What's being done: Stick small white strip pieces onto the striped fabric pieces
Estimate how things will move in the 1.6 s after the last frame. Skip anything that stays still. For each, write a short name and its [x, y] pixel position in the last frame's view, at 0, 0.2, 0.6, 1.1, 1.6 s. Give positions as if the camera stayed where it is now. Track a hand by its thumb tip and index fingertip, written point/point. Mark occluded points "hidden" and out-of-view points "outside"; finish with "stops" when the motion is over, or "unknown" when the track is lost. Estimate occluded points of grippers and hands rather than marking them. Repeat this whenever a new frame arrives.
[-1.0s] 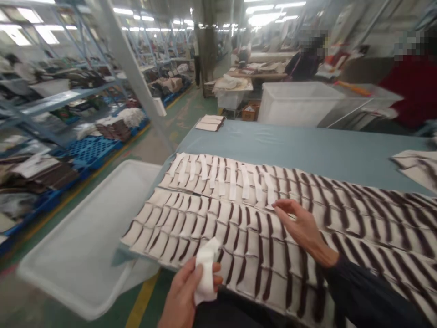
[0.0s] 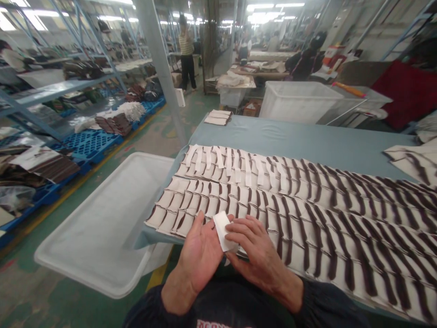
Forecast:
bunch of small white strips: [225, 231] [222, 227] [227, 243] [217, 238] [219, 242]
left hand: [207, 211]/[231, 209] [207, 211]/[231, 209] [217, 219]/[231, 220] [224, 243]/[227, 221] [221, 255]/[230, 227]
right hand: [230, 247]/[225, 240] [228, 242]/[225, 245] [232, 230]/[231, 234] [220, 233]/[220, 238] [224, 218]/[225, 223]

